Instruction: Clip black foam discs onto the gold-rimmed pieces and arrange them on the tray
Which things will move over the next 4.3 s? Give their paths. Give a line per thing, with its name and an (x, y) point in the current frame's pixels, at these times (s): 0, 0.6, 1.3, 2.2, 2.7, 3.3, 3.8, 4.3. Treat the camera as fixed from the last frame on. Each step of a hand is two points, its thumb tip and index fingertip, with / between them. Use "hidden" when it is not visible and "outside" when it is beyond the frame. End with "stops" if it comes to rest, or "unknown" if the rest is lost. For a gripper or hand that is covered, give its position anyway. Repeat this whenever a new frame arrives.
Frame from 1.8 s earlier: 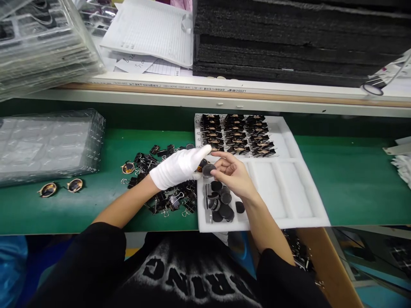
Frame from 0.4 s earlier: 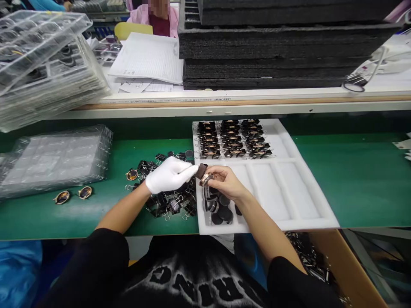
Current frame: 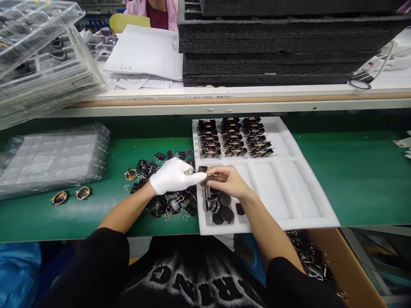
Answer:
gold-rimmed round piece: (211, 178) (223, 170) (223, 166) (216, 175) (216, 171) (224, 161) (222, 164) (220, 165)
black foam disc: (210, 180) (222, 171) (224, 168) (216, 181) (217, 176) (225, 161) (221, 166) (221, 168)
black binder clip: (202, 174) (203, 172) (217, 166) (223, 174) (222, 169) (233, 154) (228, 158) (226, 159)
left hand: (202, 177)/(179, 177) (197, 176)/(179, 182) (176, 147)/(162, 159) (208, 171)/(190, 182) (210, 174)/(196, 170) (204, 172)/(192, 176) (205, 177)/(196, 181) (204, 176)/(190, 183)
right hand: (206, 185)/(204, 178) (218, 174)/(215, 170) (222, 172)/(219, 159) (218, 185)/(214, 175) (216, 179)/(214, 169) (226, 157)/(227, 155) (219, 163)/(222, 159) (225, 168)/(220, 153)

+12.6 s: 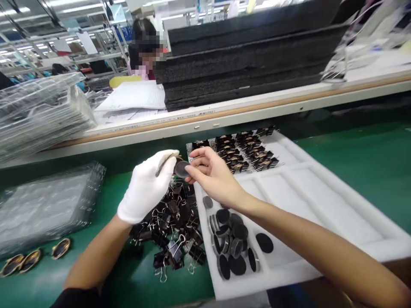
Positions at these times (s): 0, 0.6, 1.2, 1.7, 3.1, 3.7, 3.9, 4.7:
gold-rimmed round piece: (176, 162) (179, 167) (186, 167) (186, 171) (182, 173) (187, 160) (188, 160) (185, 180)
black foam disc: (182, 169) (179, 168) (186, 167) (187, 171) (183, 176) (189, 161) (189, 161) (185, 182)
black binder clip: hidden hidden hidden hidden (178, 171) (180, 164) (181, 164) (187, 192)
left hand: (174, 159)/(178, 152) (181, 166)/(179, 153) (183, 180)/(167, 184) (184, 186)/(175, 193) (181, 176)/(156, 189) (175, 169)/(166, 188) (175, 167)/(171, 185) (166, 160)/(162, 174)
right hand: (180, 169)/(190, 159) (178, 172)/(177, 166) (182, 167)/(187, 166) (183, 171)/(189, 170) (180, 177)/(179, 172) (184, 161)/(186, 160) (184, 160)/(186, 159) (177, 179)/(177, 180)

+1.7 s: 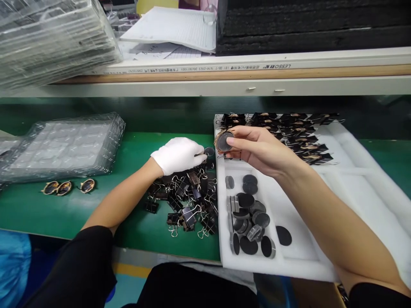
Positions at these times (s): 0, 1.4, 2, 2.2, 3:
gold-rimmed round piece: (225, 142) (223, 143) (233, 127) (234, 127) (225, 152)
black foam disc: (225, 142) (224, 146) (234, 130) (235, 129) (225, 154)
black binder clip: hidden (214, 140) (220, 132) (221, 132) (226, 167)
left hand: (207, 159)/(195, 164) (215, 146)/(184, 155) (212, 136)/(196, 156) (214, 134)/(200, 154) (203, 123)/(193, 139)
right hand: (223, 140)/(225, 142) (222, 147)/(217, 141) (230, 127)/(228, 128) (231, 126)/(228, 126) (219, 148)/(213, 150)

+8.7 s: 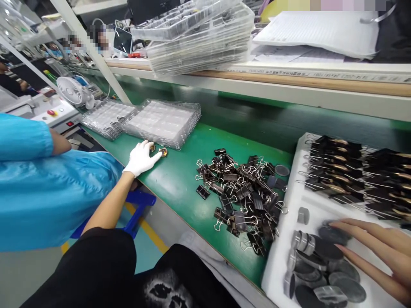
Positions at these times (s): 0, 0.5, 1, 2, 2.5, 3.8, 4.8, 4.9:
gold-rimmed round piece: (163, 152) (192, 163) (201, 161) (337, 169) (345, 165) hidden (337, 192) (335, 192)
gold-rimmed round piece: (152, 148) hidden hidden (192, 151) stops
black foam disc: (333, 234) hidden hidden (336, 169) (344, 165) hidden (340, 196) (338, 196)
black binder clip: hidden hidden hidden hidden hidden (300, 204) (321, 179) (319, 180)
left hand: (159, 152)/(153, 145) (192, 168)/(189, 159) (197, 167)/(206, 156) (327, 182)/(347, 148) (278, 203)/(254, 189) (279, 187)/(299, 190) (323, 199)/(269, 179) (322, 196)/(269, 177)

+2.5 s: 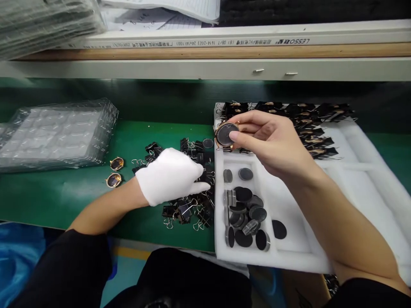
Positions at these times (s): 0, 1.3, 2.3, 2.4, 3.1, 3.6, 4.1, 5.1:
gold-rimmed round piece: (227, 134) hidden (228, 160) (227, 161) (235, 123) (239, 119) (244, 119) (220, 170)
black foam disc: (227, 134) hidden (230, 163) (229, 163) (237, 125) (242, 122) (246, 119) (220, 171)
black binder clip: hidden (216, 177) (217, 153) (216, 155) (219, 134) (226, 133) (244, 137) (228, 162)
left hand: (206, 181)/(185, 179) (197, 170)/(214, 164) (222, 170)/(186, 167) (221, 168)/(185, 167) (211, 145)/(183, 162) (215, 148)/(195, 162) (197, 171)/(186, 172) (210, 156)/(177, 157)

